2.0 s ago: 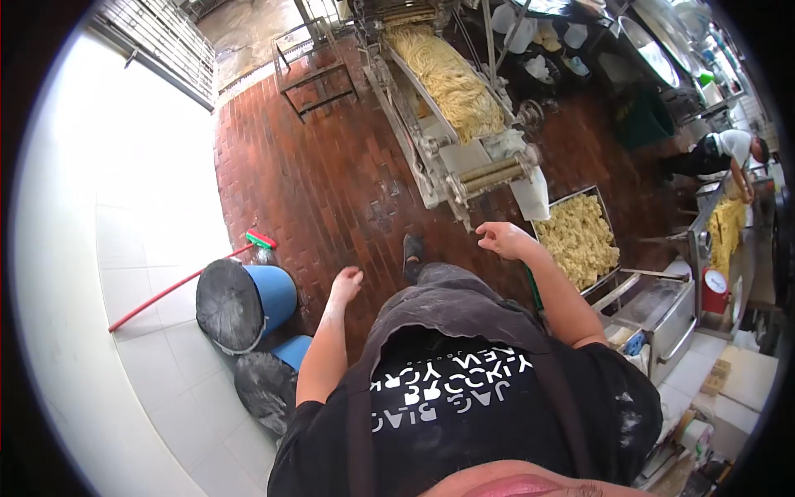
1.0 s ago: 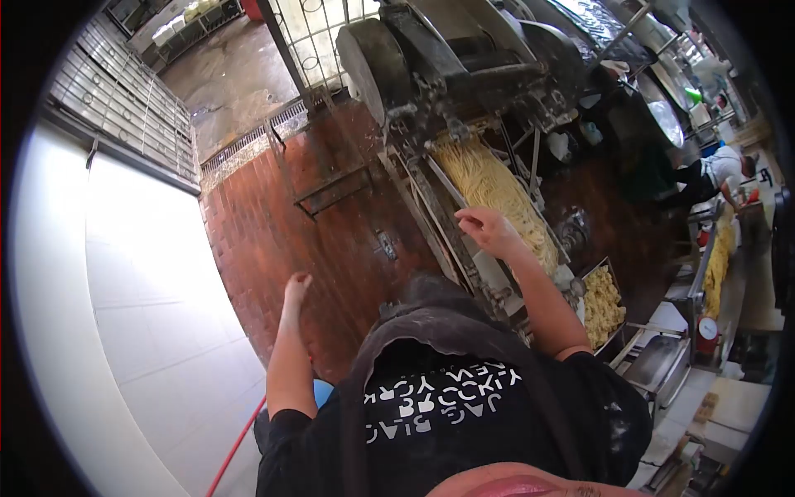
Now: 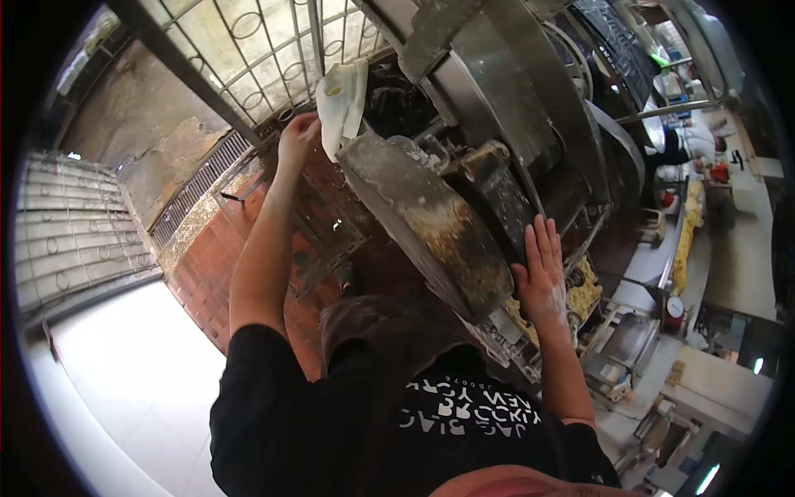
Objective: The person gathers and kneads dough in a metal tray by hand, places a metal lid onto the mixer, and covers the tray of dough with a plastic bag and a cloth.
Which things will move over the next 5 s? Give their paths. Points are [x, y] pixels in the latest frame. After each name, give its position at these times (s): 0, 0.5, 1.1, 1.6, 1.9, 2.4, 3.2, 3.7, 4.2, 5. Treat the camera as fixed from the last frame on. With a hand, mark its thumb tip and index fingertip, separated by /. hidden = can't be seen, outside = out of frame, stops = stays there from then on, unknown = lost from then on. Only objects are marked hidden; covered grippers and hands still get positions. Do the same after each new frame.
black plastic bag: [395, 107] [395, 107] [401, 98] [363, 105] [355, 113] [278, 130] [517, 382] [589, 400] [629, 389] [625, 388]
white cloth: [340, 106] [347, 100] [344, 96] [350, 79] [353, 70] [296, 44] [521, 339] [554, 395] [536, 394] [636, 383]
left hand: [318, 123]/[314, 116] [341, 86]/[337, 85] [398, 118]/[408, 104] [336, 88]/[344, 83] [341, 83]/[349, 83] [287, 107]/[297, 100] [529, 394]/[528, 379] [621, 388]/[617, 383] [633, 402]/[630, 393] [631, 388]/[626, 385]
right hand: [517, 264]/[530, 227] [515, 255]/[526, 219] [512, 250]/[526, 217] [515, 254]/[528, 217] [517, 261]/[534, 220] [519, 268]/[540, 232] [544, 426]/[567, 399] [577, 440]/[572, 427] [589, 432]/[587, 424] [626, 407]/[633, 397]

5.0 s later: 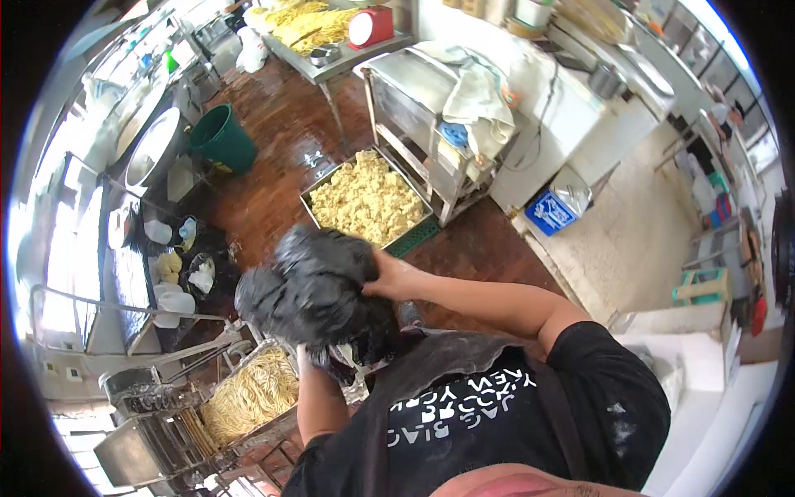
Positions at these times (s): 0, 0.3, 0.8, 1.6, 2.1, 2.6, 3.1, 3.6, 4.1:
black plastic bag: [317, 292] [354, 206] [321, 146] [297, 109] [323, 98] [293, 118] [279, 107] [295, 113] [305, 98]
left hand: [309, 283]/[325, 274] [295, 191]/[315, 189] [303, 126]/[316, 122] [272, 114]/[279, 116] [272, 104]/[279, 86] [270, 106]/[280, 103] [269, 101]/[281, 97] [282, 105]/[291, 104] [300, 104]/[310, 98]
right hand: [361, 288]/[359, 240] [398, 186]/[394, 172] [357, 146]/[351, 141] [300, 122]/[306, 117] [314, 119]/[328, 122] [316, 145]/[336, 145] [289, 91]/[305, 93] [303, 115]/[315, 111] [288, 76]/[301, 75]

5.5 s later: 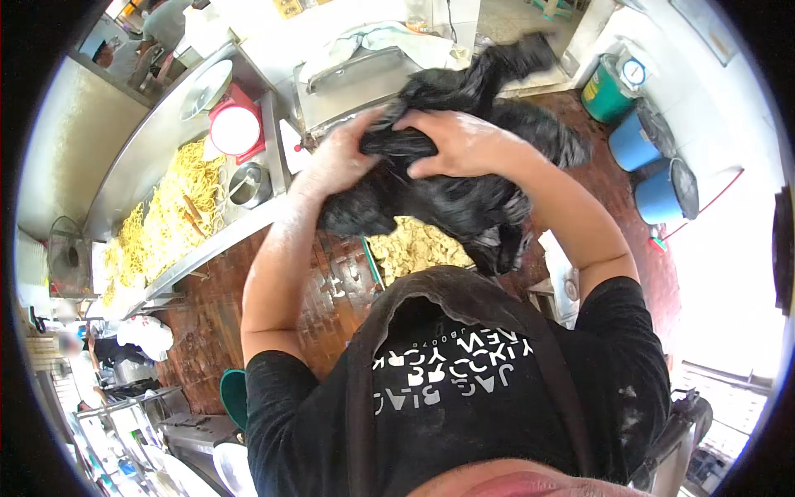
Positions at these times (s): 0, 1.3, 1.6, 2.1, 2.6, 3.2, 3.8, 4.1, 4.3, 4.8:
black plastic bag: [447, 168] [373, 109] [423, 199] [430, 215] [415, 215] [413, 223] stops
left hand: [376, 156]/[377, 108] [245, 129]/[242, 109] [337, 270]/[338, 263] [359, 309]/[356, 310] [358, 202]/[355, 197] [366, 208]/[358, 207] [371, 209]/[361, 207] [369, 205]/[358, 208] [371, 209]/[359, 208] [370, 219]/[360, 219]
right hand: [421, 167]/[412, 132] [518, 44]/[506, 27] [509, 209]/[501, 208] [526, 260]/[522, 258] [452, 174]/[452, 171] [444, 175]/[447, 171] [446, 177]/[450, 173] [446, 181]/[451, 178] [449, 186]/[454, 183] [453, 199]/[458, 197]

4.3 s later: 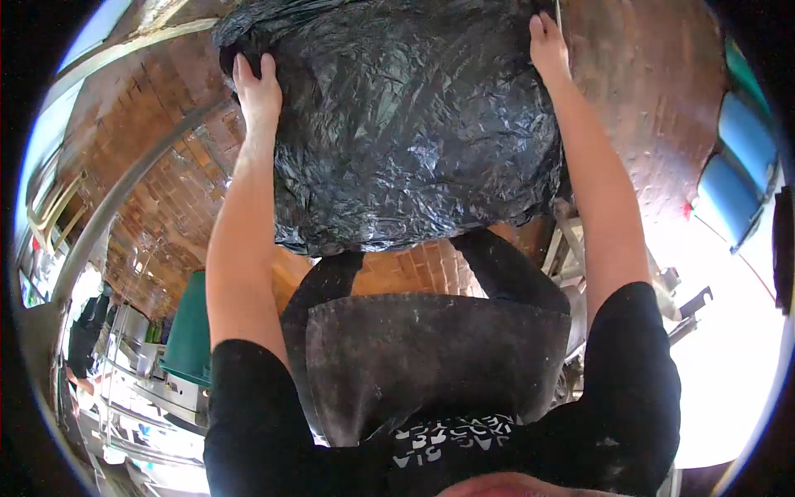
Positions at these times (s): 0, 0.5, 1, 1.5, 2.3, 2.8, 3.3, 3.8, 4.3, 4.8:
black plastic bag: [410, 124] [401, 131] [399, 133] [405, 141] [404, 131] [400, 126] [397, 120] [403, 111] [444, 117] [444, 117]
left hand: [270, 54]/[238, 54] [269, 80]/[245, 75] [289, 128]/[263, 122] [323, 192]/[301, 186] [355, 210]/[334, 204] [360, 227]/[352, 226] [362, 223]/[356, 224] [376, 226]/[366, 219] unknown
right hand: [531, 19]/[539, 12] [529, 58]/[537, 50] [533, 91]/[542, 82] [535, 119]/[545, 111] [511, 186]/[514, 186] [505, 198]/[507, 197] [503, 195]/[509, 196] [496, 202]/[503, 190] [521, 342]/[521, 316] [598, 368]/[595, 349]

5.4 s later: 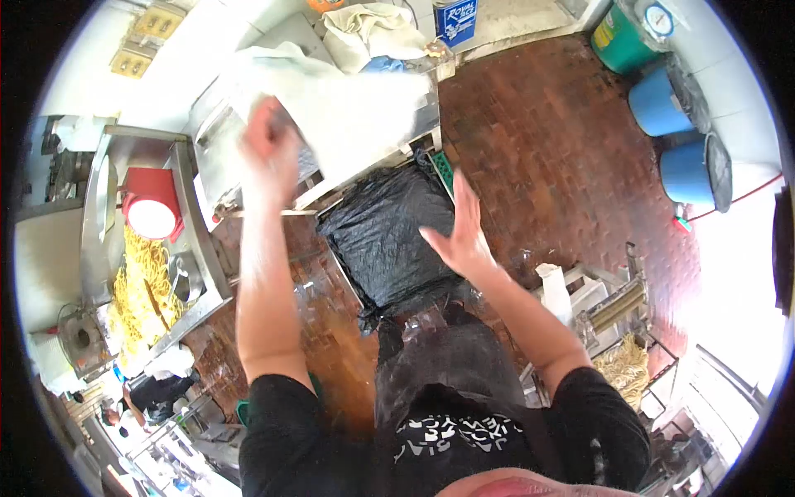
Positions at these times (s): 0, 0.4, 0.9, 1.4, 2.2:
white cloth: [335, 109] [383, 248] [376, 346] [350, 380] [372, 260]
left hand: [294, 120]/[287, 99] [304, 246]/[309, 231] [336, 296]/[331, 275] [343, 375]/[339, 358] [294, 284]/[296, 282]
right hand: [426, 232]/[458, 183] [424, 219]/[418, 206] [367, 313]/[370, 284] [362, 384]/[359, 365] [450, 188]/[447, 188]

